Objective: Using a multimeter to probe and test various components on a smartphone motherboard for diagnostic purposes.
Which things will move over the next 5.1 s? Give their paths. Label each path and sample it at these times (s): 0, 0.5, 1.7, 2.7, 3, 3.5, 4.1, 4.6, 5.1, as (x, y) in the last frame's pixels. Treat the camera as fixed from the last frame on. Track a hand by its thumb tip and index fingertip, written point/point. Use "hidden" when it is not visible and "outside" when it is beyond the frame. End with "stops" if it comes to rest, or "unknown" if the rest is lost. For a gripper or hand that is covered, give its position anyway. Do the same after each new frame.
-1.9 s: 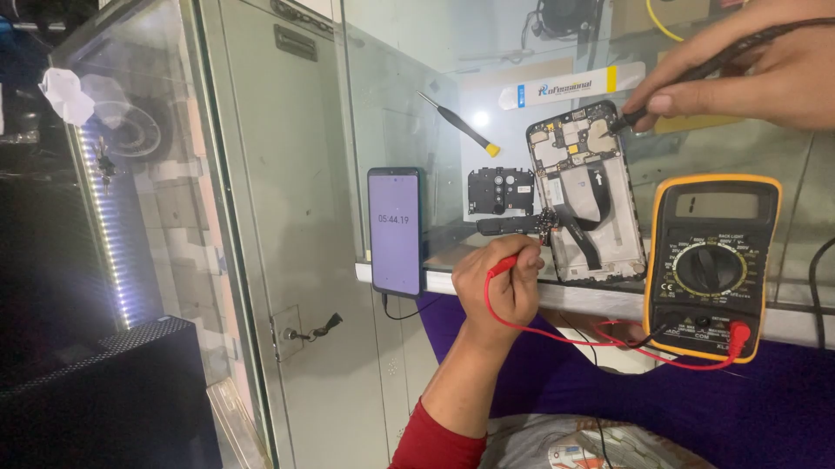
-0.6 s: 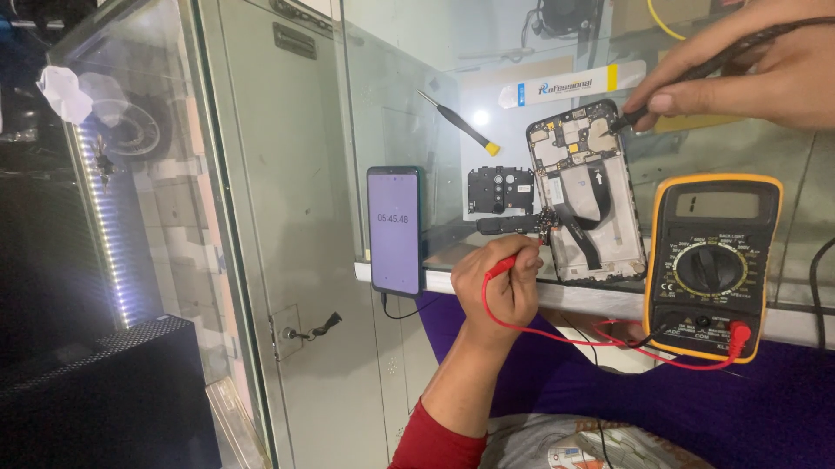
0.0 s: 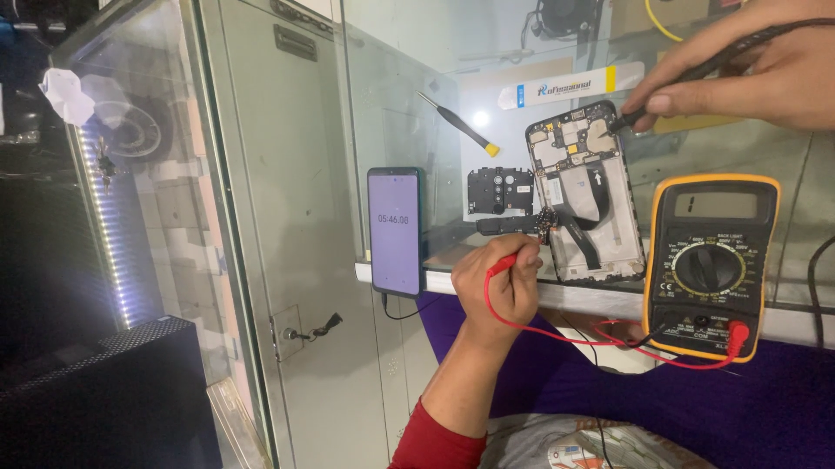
red multimeter probe: (506, 263) (504, 266) (507, 263) (520, 279) (508, 271) (521, 287) stops
left hand: (527, 250)/(532, 248) (523, 250)/(531, 250) (524, 252)/(533, 248) (532, 272)/(528, 266) (524, 259)/(527, 250) (539, 261)/(541, 260) stops

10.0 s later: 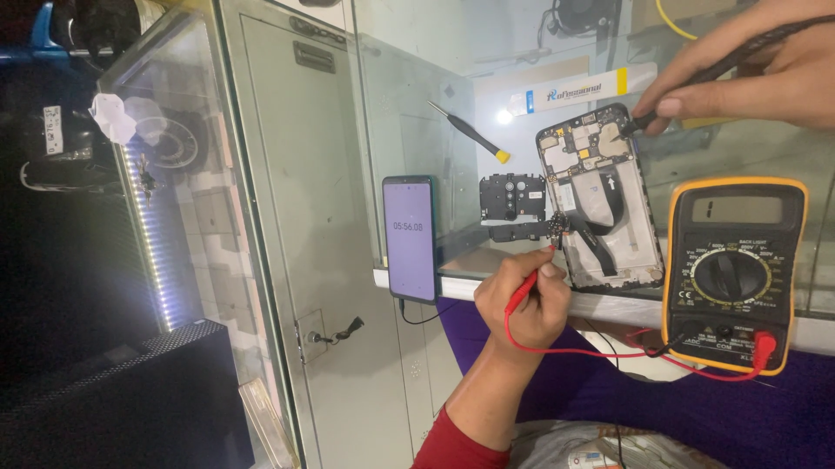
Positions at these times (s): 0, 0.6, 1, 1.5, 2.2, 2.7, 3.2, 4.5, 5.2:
red multimeter probe: (526, 287) (501, 268) (510, 274) (518, 277) (519, 276) (515, 282) (518, 279) (486, 294) (435, 313)
black multimeter probe: (684, 92) (679, 90) (688, 89) (681, 92) (680, 93) (680, 94) (680, 95) (704, 65) (579, 385)
left hand: (545, 264)/(548, 256) (519, 254)/(525, 252) (528, 260)/(535, 258) (535, 261)/(539, 254) (537, 260)/(542, 256) (533, 267)/(538, 264) (536, 268)/(542, 262) (493, 291)/(477, 266) (440, 305)/(455, 305)
right hand: (660, 109)/(633, 116) (653, 105)/(626, 110) (661, 110)/(634, 113) (660, 110)/(633, 111) (660, 111)/(633, 112) (660, 110)/(633, 112) (662, 109)/(635, 113) (680, 82)/(655, 81) (559, 388)/(542, 346)

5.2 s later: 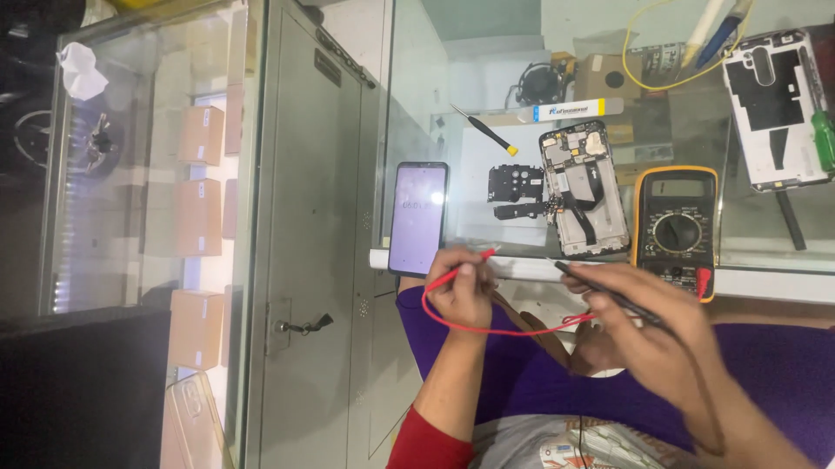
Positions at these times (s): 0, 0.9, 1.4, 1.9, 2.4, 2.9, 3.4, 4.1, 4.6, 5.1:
red multimeter probe: (459, 270) (477, 268) (481, 268) (537, 153) (517, 158) (519, 151) (526, 146) (520, 143) (527, 142) (529, 141)
black multimeter probe: (608, 294) (564, 282) (566, 283) (562, 276) (561, 257) stops
left hand: (467, 261)/(478, 263) (489, 256)/(498, 256) (493, 255)/(502, 255) (550, 150)/(554, 157) (528, 154)/(536, 161) (531, 144)/(535, 156) (540, 132)/(543, 146) (532, 140)/(539, 151) (539, 138)/(546, 149) (542, 136)/(547, 149)
right hand: (592, 300)/(574, 271) (551, 265)/(544, 234) (551, 261)/(546, 232) stops

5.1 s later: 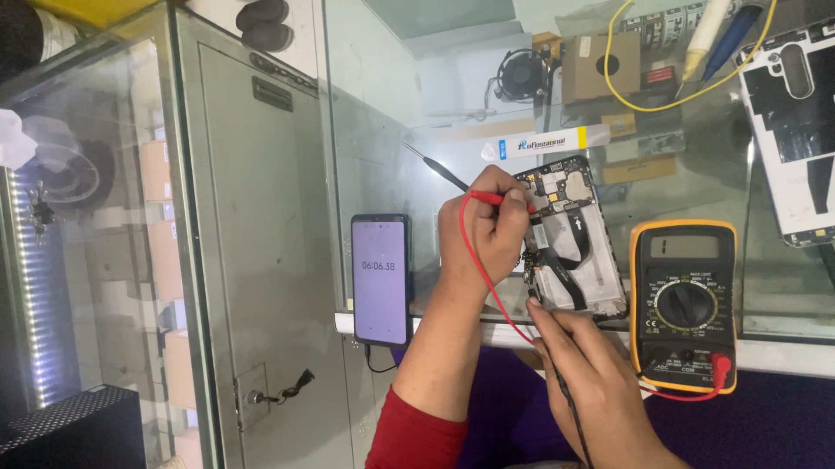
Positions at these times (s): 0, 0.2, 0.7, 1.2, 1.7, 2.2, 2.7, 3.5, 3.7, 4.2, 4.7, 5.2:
red multimeter probe: (498, 201) (499, 200) (499, 198) (502, 196) (501, 196) (500, 197) (502, 199) (482, 202) (482, 203) (479, 201) (437, 206) (484, 289)
black multimeter probe: (548, 340) (548, 341) (552, 349) (554, 357) (553, 359) (556, 358) (558, 359) (556, 371) (565, 405) (801, 328) (712, 274) (633, 228)
left hand: (513, 196)/(523, 207) (513, 197)/(523, 206) (515, 196)/(524, 208) (516, 197)/(520, 208) (518, 196)/(517, 209) (516, 197)/(523, 209) (520, 192)/(525, 205) (495, 197)/(508, 210) (494, 200)/(508, 208) (493, 194)/(509, 201) (411, 237)/(464, 196) (503, 303)/(505, 293)
right hand: (543, 341)/(531, 305) (544, 343)/(532, 304) (550, 345)/(533, 305) (545, 348)/(532, 307) (544, 349)/(531, 309) (546, 346)/(533, 309) (551, 350)/(540, 306) (552, 358)/(532, 324) (562, 401)/(543, 366) (814, 366)/(807, 317) (812, 388)/(761, 410) (610, 275)/(600, 278)

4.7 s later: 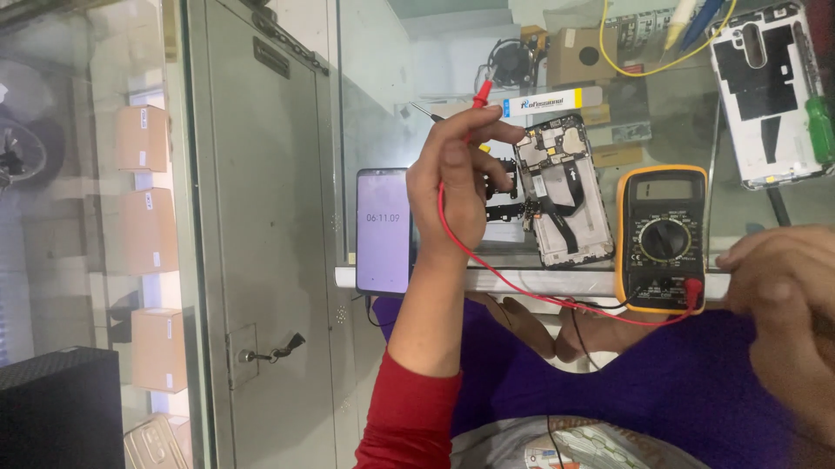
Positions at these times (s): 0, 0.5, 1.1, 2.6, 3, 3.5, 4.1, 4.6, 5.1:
red multimeter probe: (472, 120) (495, 225) (520, 199) (542, 235) (557, 257) (615, 308) (626, 298) (572, 261) (572, 259)
black multimeter probe: (696, 205) (630, 165) (598, 184) (749, 262) (645, 352) (782, 328) (825, 252) (655, 329) (642, 313)
small circuit board on flex cable: (531, 212) (530, 216) hidden (589, 250) (590, 250) (593, 254) (593, 254) (598, 243) (602, 244)
left hand: (451, 143)/(494, 116) (511, 240)/(515, 227) (518, 222)/(540, 196) (552, 252)/(568, 239) (557, 254)/(581, 247) (663, 335)/(633, 296) (657, 329)/(648, 293) (581, 274)/(591, 258) (572, 269)/(592, 255)
right hand: (784, 271)/(738, 309) (608, 211)/(599, 214) (584, 188)/(584, 208) (727, 256)/(759, 225) (631, 360)/(633, 334) (770, 338)/(756, 308) (802, 238)/(801, 215) (639, 333)/(650, 314) (623, 320)/(632, 298)

